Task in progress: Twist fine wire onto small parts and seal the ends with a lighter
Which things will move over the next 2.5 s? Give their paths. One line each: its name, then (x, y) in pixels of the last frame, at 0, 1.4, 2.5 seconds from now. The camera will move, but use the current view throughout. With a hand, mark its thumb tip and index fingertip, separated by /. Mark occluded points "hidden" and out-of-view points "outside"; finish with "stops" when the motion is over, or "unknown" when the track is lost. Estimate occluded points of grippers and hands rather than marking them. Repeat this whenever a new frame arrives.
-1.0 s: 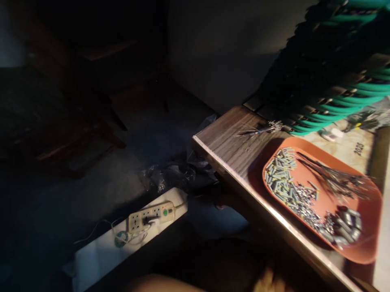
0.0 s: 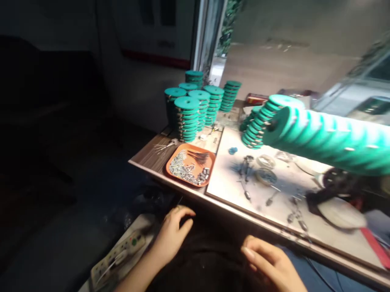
left hand: (195, 220)/(198, 217) (250, 236)/(254, 240) (245, 237)/(244, 239)
right hand: (242, 248)/(249, 265) (262, 233)/(256, 241) (255, 231)/(251, 242)

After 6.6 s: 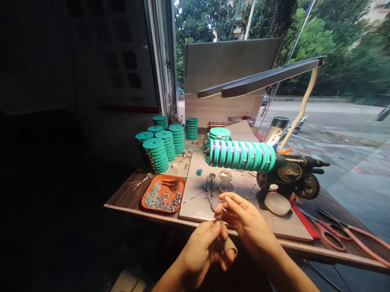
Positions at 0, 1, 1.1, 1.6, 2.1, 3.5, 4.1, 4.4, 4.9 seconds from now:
fine wire with small metal parts: (221, 219) (213, 286) (213, 287) (216, 269) (217, 269) (229, 215) (228, 229) (226, 229) (230, 220)
left hand: (224, 220)/(228, 238) (217, 262)/(221, 285) (217, 262)/(220, 285) (219, 271)/(229, 281) (219, 277)/outside (233, 215)/(240, 232) (230, 227)/(239, 241) (236, 262)/(235, 241) (234, 222)/(243, 234)
right hand: (227, 197)/(223, 198) (223, 195)/(224, 203) (223, 196)/(224, 203) (224, 194)/(224, 201) (224, 194)/(225, 201) (226, 186)/(228, 191) (228, 185)/(227, 190) (226, 187)/(225, 193) (227, 190)/(226, 195)

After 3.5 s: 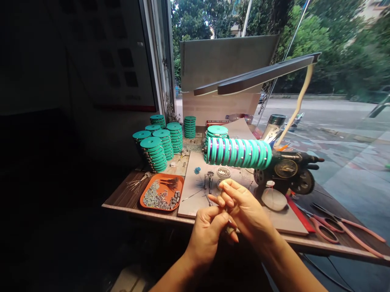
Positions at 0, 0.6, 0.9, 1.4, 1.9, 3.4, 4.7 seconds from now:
fine wire with small metal parts: (225, 213) (224, 226) (223, 226) (226, 217) (221, 251) (227, 231) (223, 236)
left hand: (230, 212)/(236, 228) (227, 224)/(236, 238) (233, 258)/(232, 238) (231, 219)/(239, 231) (220, 271)/(221, 253) (233, 227)/(236, 236) (226, 234)/(229, 245)
right hand: (222, 184)/(224, 189) (224, 183)/(224, 188) (222, 185)/(221, 191) (223, 188)/(223, 192) (226, 191)/(226, 198) (222, 192)/(221, 197) (223, 193)/(222, 197)

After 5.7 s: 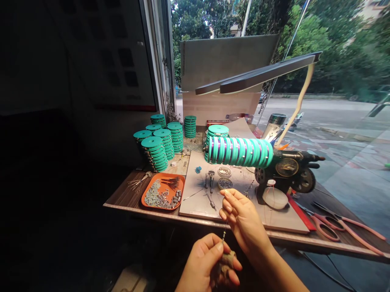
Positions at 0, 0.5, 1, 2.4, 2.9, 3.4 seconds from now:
fine wire with small metal parts: (224, 238) (223, 238) (223, 238) (224, 242) (240, 224) (232, 211)
left hand: (228, 240)/(227, 252) (224, 242)/(226, 255) (223, 244)/(224, 255) (223, 267)/(232, 222) (244, 225)/(243, 207) (231, 195)/(229, 206)

